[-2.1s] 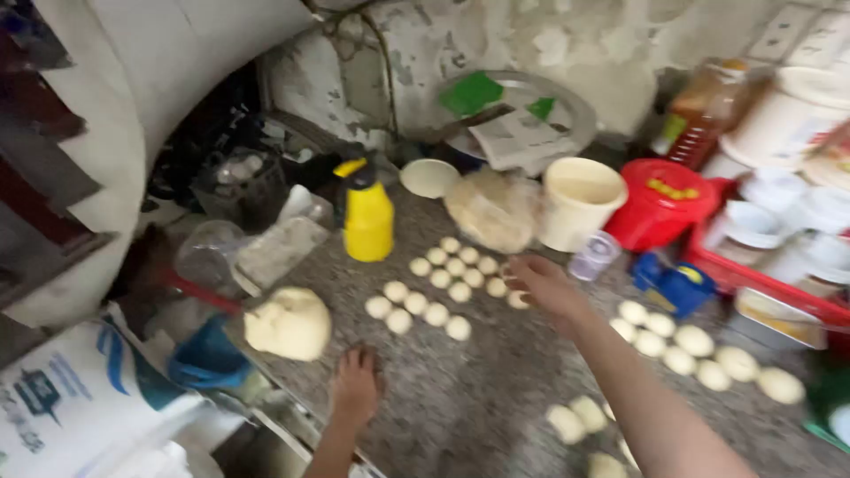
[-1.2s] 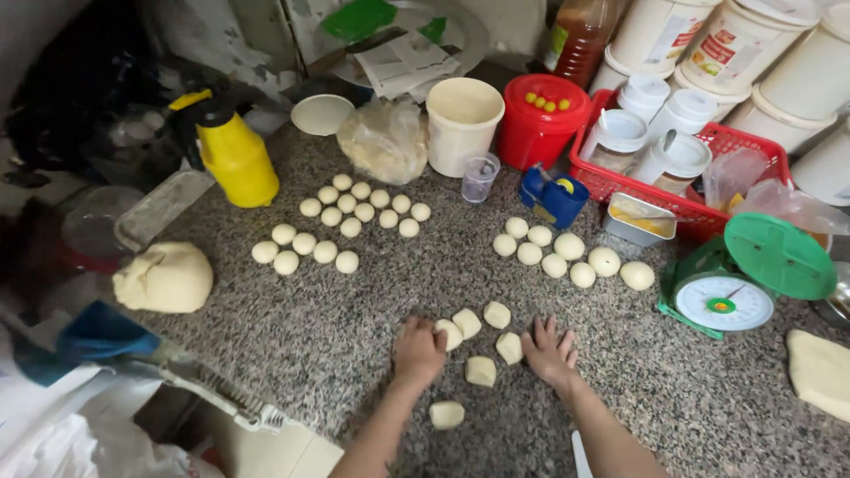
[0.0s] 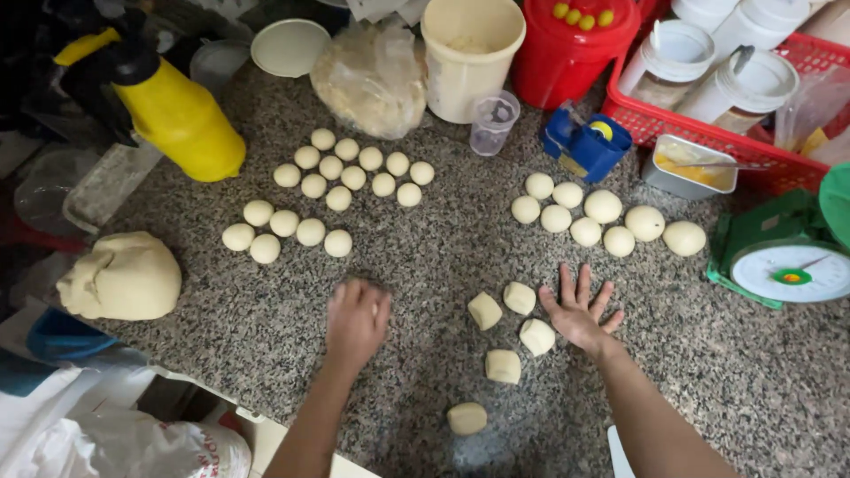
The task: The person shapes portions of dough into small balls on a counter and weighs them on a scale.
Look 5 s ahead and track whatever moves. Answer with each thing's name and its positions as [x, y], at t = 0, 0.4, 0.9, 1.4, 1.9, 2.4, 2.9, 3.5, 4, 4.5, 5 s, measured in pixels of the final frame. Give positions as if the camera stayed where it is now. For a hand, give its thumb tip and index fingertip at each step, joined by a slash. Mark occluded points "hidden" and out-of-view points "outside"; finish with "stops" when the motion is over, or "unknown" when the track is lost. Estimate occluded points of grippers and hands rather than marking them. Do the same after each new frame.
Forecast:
small dough piece: [370, 319] [365, 308] hidden hidden hidden hidden hidden [352, 343] [333, 329] [322, 311] [323, 300]
left hand: [389, 294]/[375, 305] [380, 301]/[369, 302] [366, 275]/[358, 292] [374, 272]/[365, 296] [374, 273]/[361, 301] [370, 278]/[355, 307] [385, 303]/[376, 313] [382, 340]/[378, 337] [361, 315]/[343, 326] [345, 292]/[334, 304] [349, 287]/[342, 291]

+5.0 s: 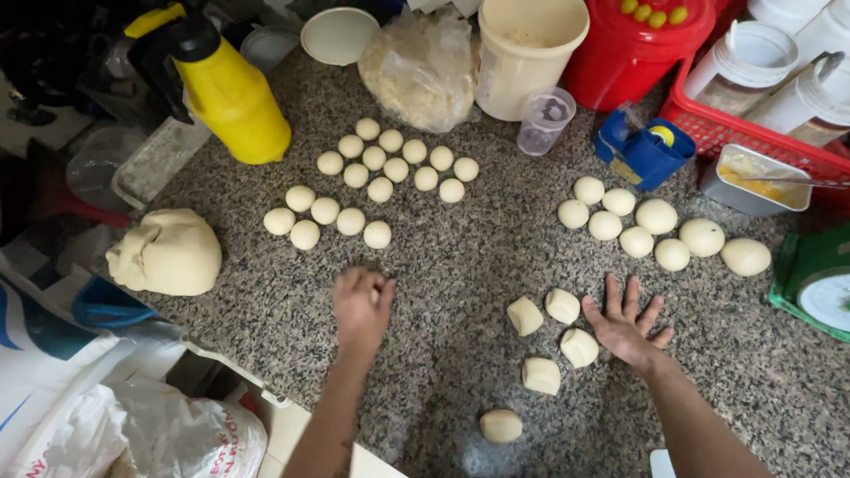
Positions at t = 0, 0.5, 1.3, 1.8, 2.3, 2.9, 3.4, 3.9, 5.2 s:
small dough piece: [375, 295] [372, 299] [367, 306] [373, 311] [374, 331] [375, 356] [372, 346] [358, 323] [328, 244]
small dough piece: [525, 316] [525, 316] [525, 316] [525, 316] [525, 316] [525, 316] [525, 316] [525, 316] [513, 301]
left hand: [390, 283]/[382, 287] [395, 281]/[382, 304] [381, 288]/[371, 299] [391, 292]/[377, 301] [416, 317]/[402, 337] [398, 350]/[384, 343] [390, 333]/[378, 332] [367, 337]/[363, 299] [350, 343]/[332, 316]
right hand: [585, 303]/[608, 283] [584, 295]/[612, 276] [584, 294]/[611, 276] [584, 291]/[612, 272] [584, 290]/[611, 272] [588, 296]/[611, 275] [588, 297]/[613, 274] [584, 297]/[613, 274] [506, 309]/[513, 277]

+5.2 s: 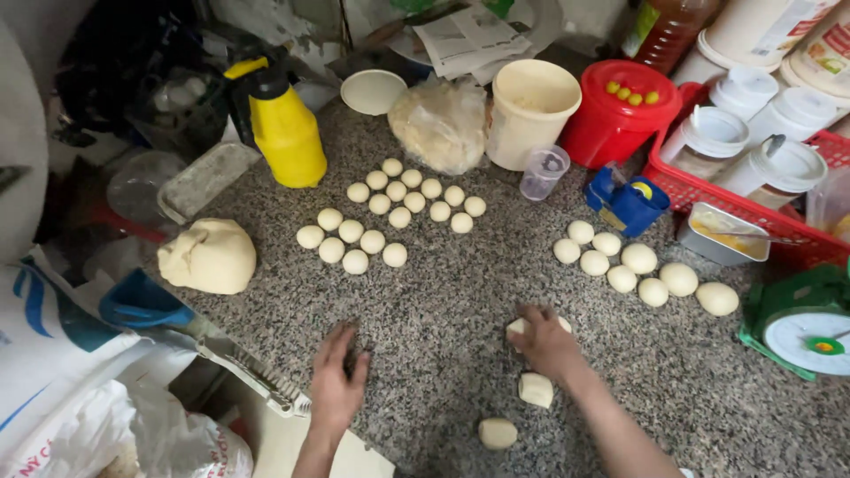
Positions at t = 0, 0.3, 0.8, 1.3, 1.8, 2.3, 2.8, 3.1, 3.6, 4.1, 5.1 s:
small dough piece: [518, 328] [502, 328] [437, 332] [449, 310] hidden hidden hidden hidden hidden hidden [414, 348]
left hand: [368, 354]/[353, 329] [374, 372]/[366, 343] [419, 309]/[432, 325] [445, 300]/[446, 289] [478, 340]/[465, 345] [471, 363]/[455, 358] [447, 365]/[442, 362] [458, 322]/[443, 339] [470, 347]/[454, 352] [461, 366]/[449, 362] [431, 337]/[427, 335]
right hand: [511, 335]/[518, 308] [497, 333]/[496, 322] [436, 338]/[435, 322] [525, 306]/[533, 296] [617, 362]/[641, 344] stops

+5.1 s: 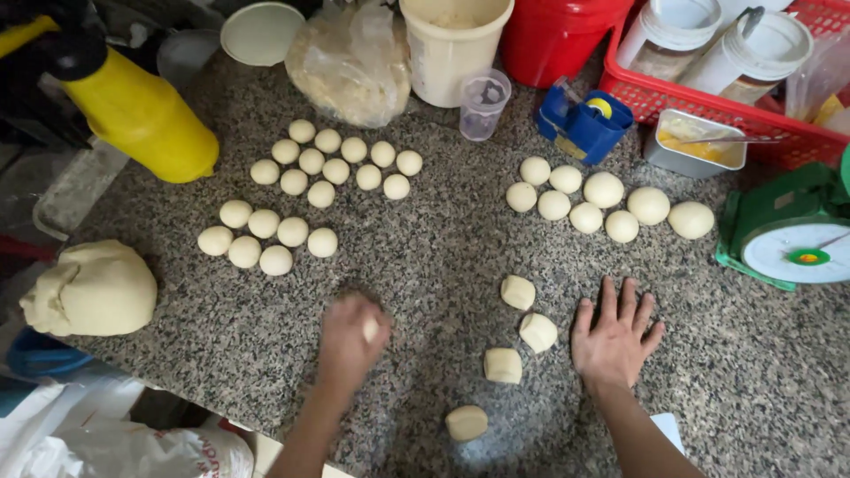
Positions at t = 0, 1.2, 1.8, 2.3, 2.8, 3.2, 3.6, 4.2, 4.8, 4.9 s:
small dough piece: [371, 328] hidden [349, 320] [356, 325] [338, 310] [323, 299] [312, 264] stops
small dough piece: [466, 422] [466, 422] [466, 422] [466, 422] [466, 422] [466, 422] [466, 422] [471, 421] [422, 319] [418, 317]
left hand: [382, 318]/[377, 317] [422, 354]/[407, 352] [366, 305]/[357, 306] [376, 304]/[368, 314] [395, 349]/[381, 338] [334, 306]/[323, 268] [329, 273]/[310, 236] [476, 407]/[468, 372] [423, 315]/[415, 299] [415, 310]/[409, 298]

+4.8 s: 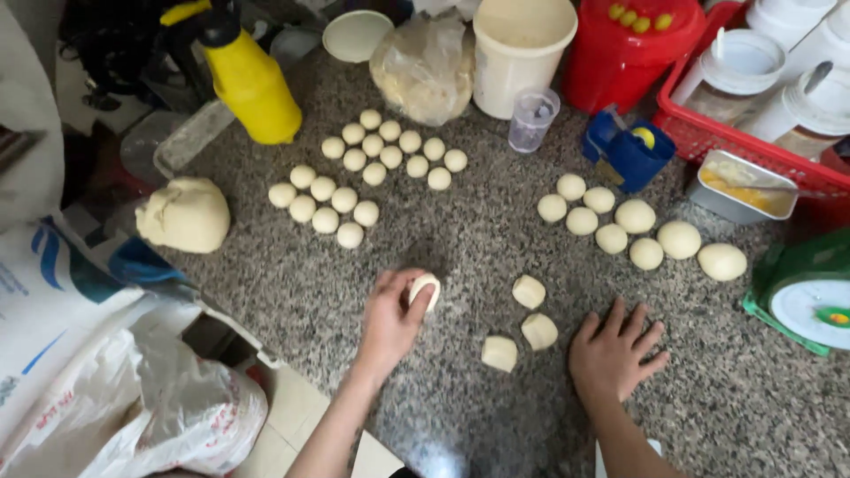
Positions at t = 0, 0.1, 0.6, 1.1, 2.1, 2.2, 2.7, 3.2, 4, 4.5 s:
small dough piece: [425, 292] [425, 296] [411, 315] [400, 297] hidden hidden hidden hidden hidden hidden
left hand: [428, 292]/[424, 278] [424, 290]/[423, 281] [426, 307]/[418, 311] [418, 287]/[410, 289] [426, 259]/[415, 266] [435, 296]/[422, 303] [427, 321]/[418, 319] [418, 328]/[414, 329] [428, 306]/[416, 308] [415, 332]/[409, 331]

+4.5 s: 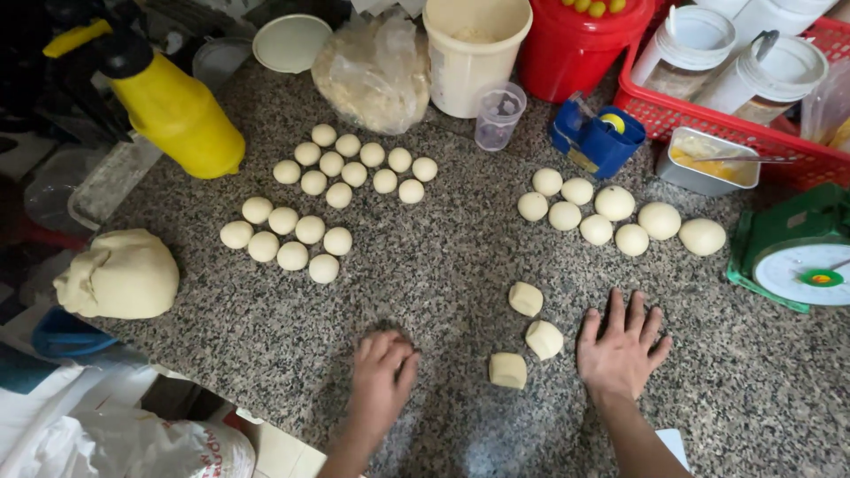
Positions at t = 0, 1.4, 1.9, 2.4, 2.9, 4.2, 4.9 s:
small dough piece: hidden [381, 360] [363, 336] [366, 332] hidden [208, 249] [211, 246]
small dough piece: [507, 370] [507, 370] [507, 370] [507, 370] [507, 370] hidden [384, 338]
left hand: [417, 357]/[410, 356] [399, 351]/[395, 352] [378, 322]/[372, 324] [380, 315]/[373, 312] [410, 350]/[397, 349] [227, 257]/[200, 228] [309, 340]/[270, 313]

